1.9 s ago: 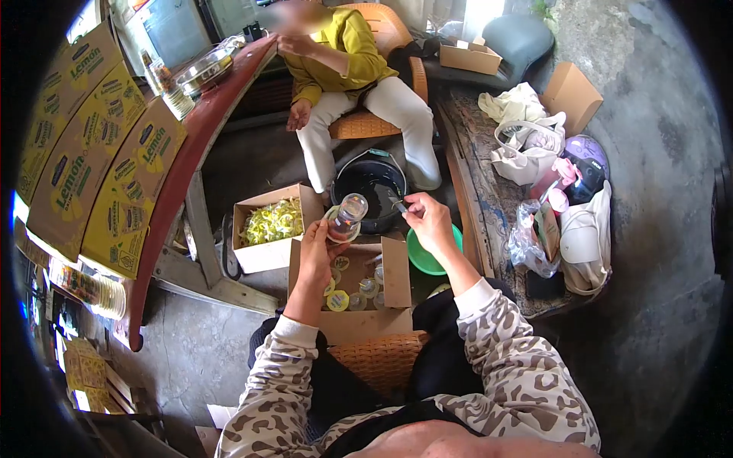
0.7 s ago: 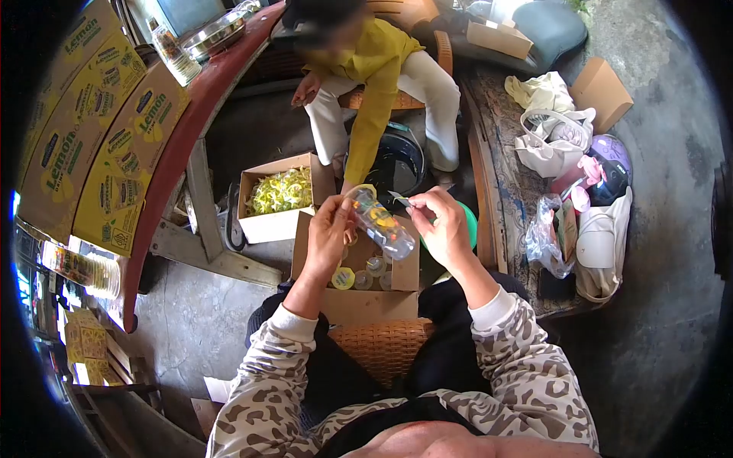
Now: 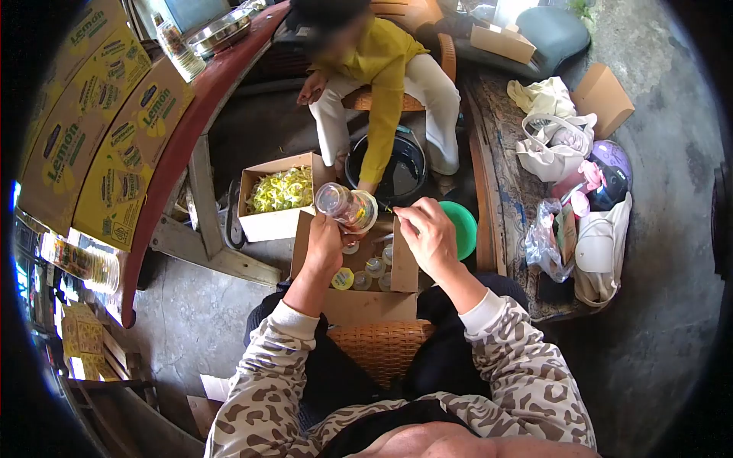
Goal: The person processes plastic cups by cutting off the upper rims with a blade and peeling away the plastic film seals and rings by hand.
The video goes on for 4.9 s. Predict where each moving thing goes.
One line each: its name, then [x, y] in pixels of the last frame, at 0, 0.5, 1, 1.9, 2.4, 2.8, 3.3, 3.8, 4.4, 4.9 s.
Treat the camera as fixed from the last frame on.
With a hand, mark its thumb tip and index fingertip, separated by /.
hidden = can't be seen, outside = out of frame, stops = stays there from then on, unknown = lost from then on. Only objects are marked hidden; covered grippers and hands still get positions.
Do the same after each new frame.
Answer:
clear printed cup with open yellow rim: [346, 206] [343, 200] [361, 208] [351, 198] [349, 205] [344, 204] [349, 211] [337, 207] [344, 205] [371, 230]
left hand: [342, 209]/[350, 200] [328, 207]/[343, 214] [346, 210]/[361, 218] [346, 211]/[357, 207] [349, 207]/[356, 200] [344, 208]/[354, 203] [355, 208]/[363, 209] [340, 200]/[345, 199] [348, 206]/[354, 208] [350, 199]/[356, 215]
right hand: [404, 222]/[400, 213] [391, 233]/[386, 221] [390, 223]/[389, 215] [391, 227]/[387, 218] [400, 219]/[397, 214] [399, 223]/[391, 215] [395, 213]/[393, 211] [396, 223]/[392, 217] [393, 225]/[388, 218] [405, 209]/[406, 206]

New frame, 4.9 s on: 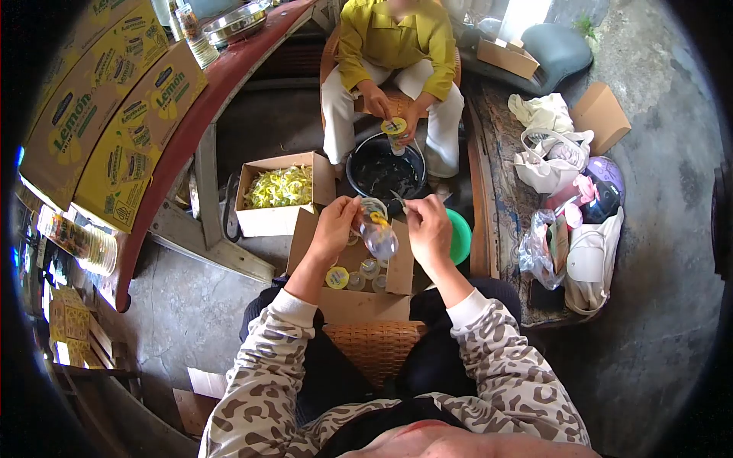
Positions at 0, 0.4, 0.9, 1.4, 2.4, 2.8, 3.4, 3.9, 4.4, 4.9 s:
small metal blade: [397, 198] [401, 194] [391, 207] [390, 210] [392, 210] [390, 214] [400, 207] [399, 206] [400, 197] [404, 199]
clear printed cup with open yellow rim: [374, 228] [379, 217] [380, 217] [380, 223] [381, 222] [379, 226] [382, 207] [378, 205] [372, 218] [381, 214]
left hand: [356, 197]/[360, 212] [371, 213]/[365, 209] [384, 219]/[380, 218] [384, 224]/[379, 227] [382, 228]/[384, 228] [377, 218]/[377, 215] [382, 221]/[386, 212] [386, 220]/[369, 188] [358, 196]/[373, 194] [396, 222]/[384, 200]
right hand: [409, 209]/[410, 207] [413, 208]/[414, 205] [398, 219]/[400, 215] [395, 218]/[397, 216] [394, 217]/[396, 215] [392, 221]/[395, 220] [401, 211]/[401, 208] [399, 213]/[401, 208] [408, 208]/[411, 204] [409, 209]/[411, 206]

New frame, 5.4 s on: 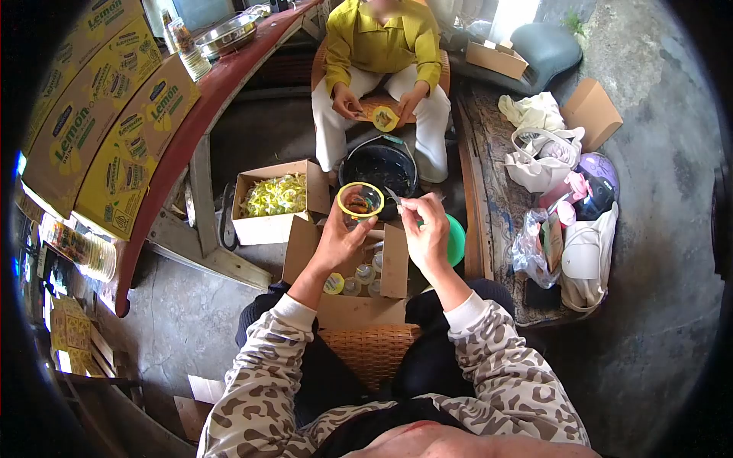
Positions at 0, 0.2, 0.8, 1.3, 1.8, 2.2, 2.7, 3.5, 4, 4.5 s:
small metal blade: [393, 196] [389, 199] [377, 212] [365, 224] [379, 211] [379, 213] [380, 212] [393, 196] [397, 200] [401, 196]
clear printed cup with open yellow rim: [360, 206] [353, 202] [345, 203] [346, 202] [344, 200] [352, 206] [354, 207] [356, 208] [377, 217] [360, 214]
left hand: [375, 221]/[359, 187] [368, 216]/[350, 191] [353, 214]/[336, 189] [350, 217]/[332, 189] [355, 216]/[331, 191] [371, 219]/[335, 187] [368, 220]/[336, 192] [375, 220]/[341, 192] [386, 236]/[371, 199] [370, 230]/[356, 195]
right hand: [403, 207]/[405, 203] [401, 209]/[402, 207] [392, 220]/[389, 212] [379, 232]/[378, 225] [390, 223]/[391, 215] [387, 223]/[388, 218] [384, 223]/[387, 221] [399, 212]/[400, 206] [400, 210]/[404, 209] [411, 208]/[413, 203]

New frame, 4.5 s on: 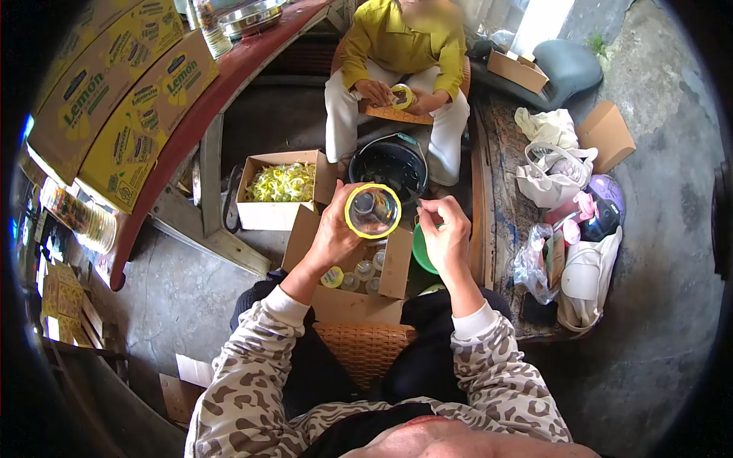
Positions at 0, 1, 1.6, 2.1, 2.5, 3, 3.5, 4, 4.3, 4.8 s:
small metal blade: [413, 197] [413, 201] [407, 208] [408, 207] [407, 209] [407, 211] [397, 213] [395, 208] [395, 217] [397, 195]
clear printed cup with open yellow rim: [371, 211] [271, 194] hidden [43, 200] [72, 202] [66, 196] [67, 200] stops
left hand: [379, 227]/[369, 190] [268, 209]/[254, 186] unknown
right hand: [422, 209]/[425, 205] [423, 211]/[426, 207] [419, 217]/[422, 213] [417, 216]/[421, 213] [417, 218]/[421, 214] [415, 218]/[419, 215] [408, 222]/[411, 217] [404, 218]/[406, 211] [410, 221]/[405, 218] [404, 199]/[404, 193]

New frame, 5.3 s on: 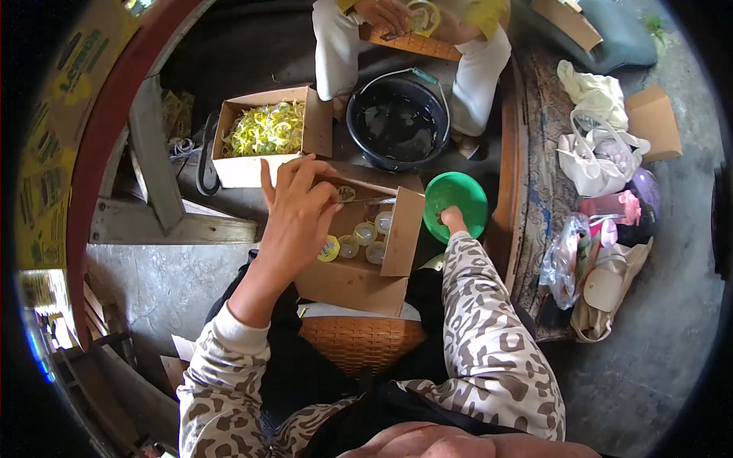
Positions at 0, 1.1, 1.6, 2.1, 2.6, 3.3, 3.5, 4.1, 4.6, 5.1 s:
small metal blade: hidden [458, 212] [450, 177] [388, 222] [437, 206] [446, 219] [441, 219] [444, 217] [445, 216] [440, 222]
thin yellow plastic ring scrap: [346, 194] [346, 194] [346, 194] [346, 194] [346, 194] [346, 194] [358, 206] [268, 112] hidden hidden
left hand: [332, 207]/[331, 205] [326, 193]/[325, 190] [323, 193]/[326, 193] [372, 221]/[373, 217] [363, 204]/[360, 198] [355, 224]/[352, 218] [356, 217]/[353, 215] [285, 125]/[275, 109] [370, 253]/[371, 235] [362, 229]/[358, 225]
right hand: [439, 211]/[437, 215] [460, 204]/[459, 199] [449, 185]/[439, 170] [403, 228]/[400, 219] [452, 217]/[457, 217] [463, 227]/[469, 221] [459, 229]/[464, 223] [461, 229]/[467, 225] [462, 226]/[468, 223] [457, 233]/[459, 228]

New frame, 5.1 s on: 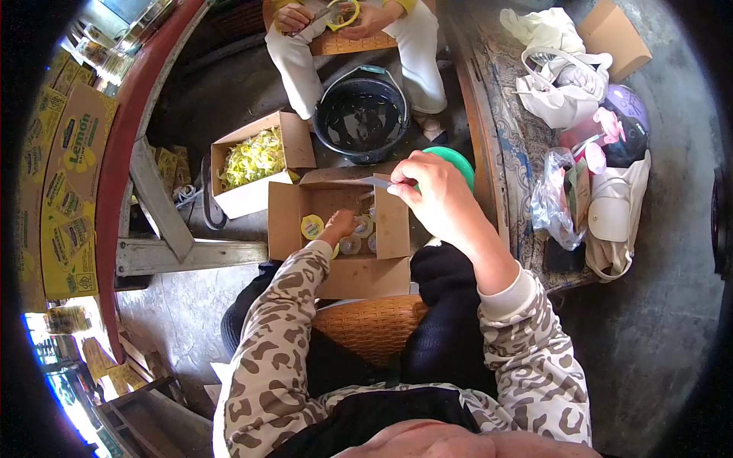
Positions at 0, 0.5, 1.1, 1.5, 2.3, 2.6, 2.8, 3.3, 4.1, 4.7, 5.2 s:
small metal blade: [377, 183] [380, 175] [405, 145] [394, 147] [332, 205] [322, 220] [316, 226] [321, 219] [337, 197] [324, 216] [311, 222]
clear cup with yellow lemon film seal: [362, 227] [362, 224] [322, 177] [307, 225] [328, 212] [330, 212] [331, 211] [331, 213] [324, 210] [335, 209] [327, 206]
left hand: [358, 223]/[354, 221] [355, 224]/[355, 222] [299, 177]/[308, 165] [322, 257]/[326, 194] [354, 237]/[334, 193] [354, 235]/[332, 194] [356, 233]/[332, 194] [357, 229]/[333, 195] [354, 229]/[327, 191] [352, 217]/[326, 192] [342, 211]/[316, 188]
right hand: [396, 188]/[398, 184] [399, 179]/[400, 175] [419, 155]/[423, 153] [408, 157]/[412, 154] [353, 205]/[338, 204] [340, 221]/[327, 218] [337, 225]/[326, 222] [341, 223]/[327, 218] [361, 195]/[348, 190] [335, 214]/[325, 207] [321, 219]/[314, 210]

